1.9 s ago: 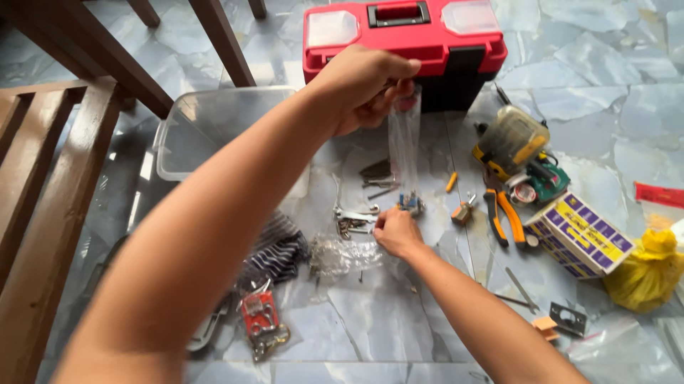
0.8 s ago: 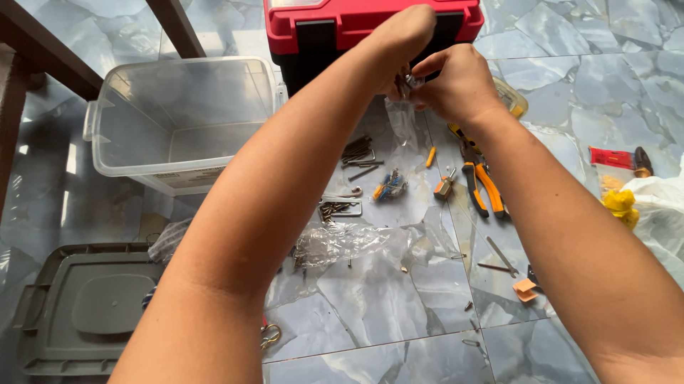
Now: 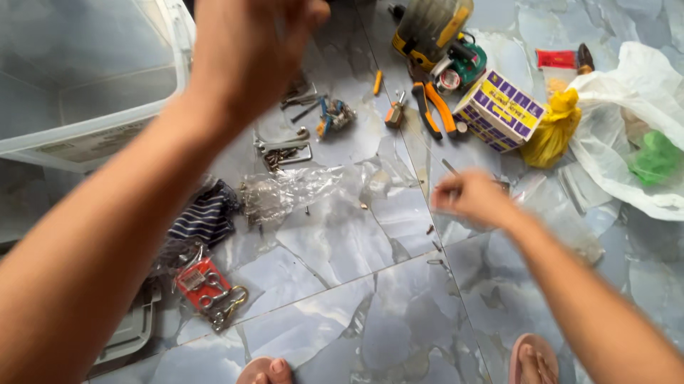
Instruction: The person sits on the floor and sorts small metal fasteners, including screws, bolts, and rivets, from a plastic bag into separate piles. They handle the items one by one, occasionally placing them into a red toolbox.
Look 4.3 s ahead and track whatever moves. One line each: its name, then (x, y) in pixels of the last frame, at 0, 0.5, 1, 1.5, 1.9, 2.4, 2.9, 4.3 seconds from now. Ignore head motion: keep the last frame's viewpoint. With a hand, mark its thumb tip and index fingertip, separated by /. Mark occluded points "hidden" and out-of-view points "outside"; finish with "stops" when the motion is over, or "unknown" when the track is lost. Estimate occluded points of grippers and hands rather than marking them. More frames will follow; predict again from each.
long clear plastic bag with blue and metal parts: (325, 89) (325, 89) (325, 89) (325, 89) (325, 89) (325, 89) (325, 89) (342, 28)
crumpled clear plastic bag for screws: (305, 192) (277, 199) (251, 192) (205, 144) (220, 147) (225, 135) (229, 110) (262, 94)
small metal screws: (430, 229) (433, 223) (388, 158) (266, 107) (236, 94) (208, 47) outside hidden
left hand: (321, 53)/(303, 62) (319, 220)/(329, 215) (250, 192)/(261, 183) (220, 97)/(241, 96) (228, 97)/(235, 90) (236, 80)/(234, 97) (268, 53)/(257, 31) outside
right hand: (433, 198)/(436, 191) (437, 227)/(438, 220) (401, 162)/(395, 154) (316, 111)/(309, 101) (305, 97)/(299, 84) (279, 51)/(277, 43) outside outside

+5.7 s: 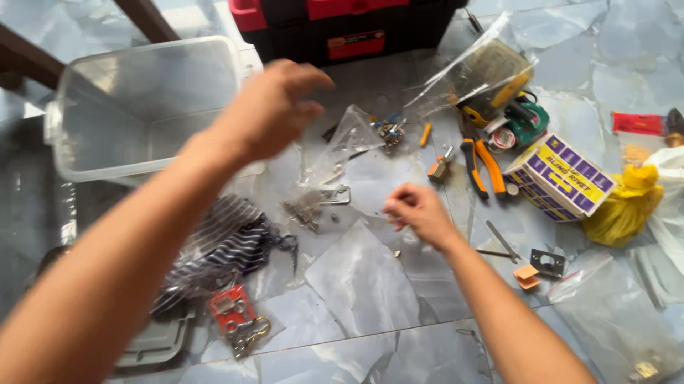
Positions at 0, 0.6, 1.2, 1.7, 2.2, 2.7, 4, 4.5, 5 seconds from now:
crumpled clear plastic bag for screws: (337, 155) (321, 124) (645, 157) outside hidden hidden hidden hidden hidden
small clear zip bag: (654, 275) (654, 275) (656, 294) outside outside (554, 230) (419, 231) (342, 252) (214, 260)
left hand: (322, 112)/(331, 77) (328, 122)/(333, 108) (654, 100)/(662, 82) outside outside (494, 226)/(488, 232) (291, 222)/(264, 217) (324, 231)/(317, 235) (212, 237)/(210, 238)
right hand: (383, 208)/(383, 211) (422, 225)/(423, 213) (605, 257)/(609, 255) outside outside (566, 181)/(564, 189) (418, 198)/(431, 206) (366, 233)/(383, 238) (331, 184)/(320, 155)

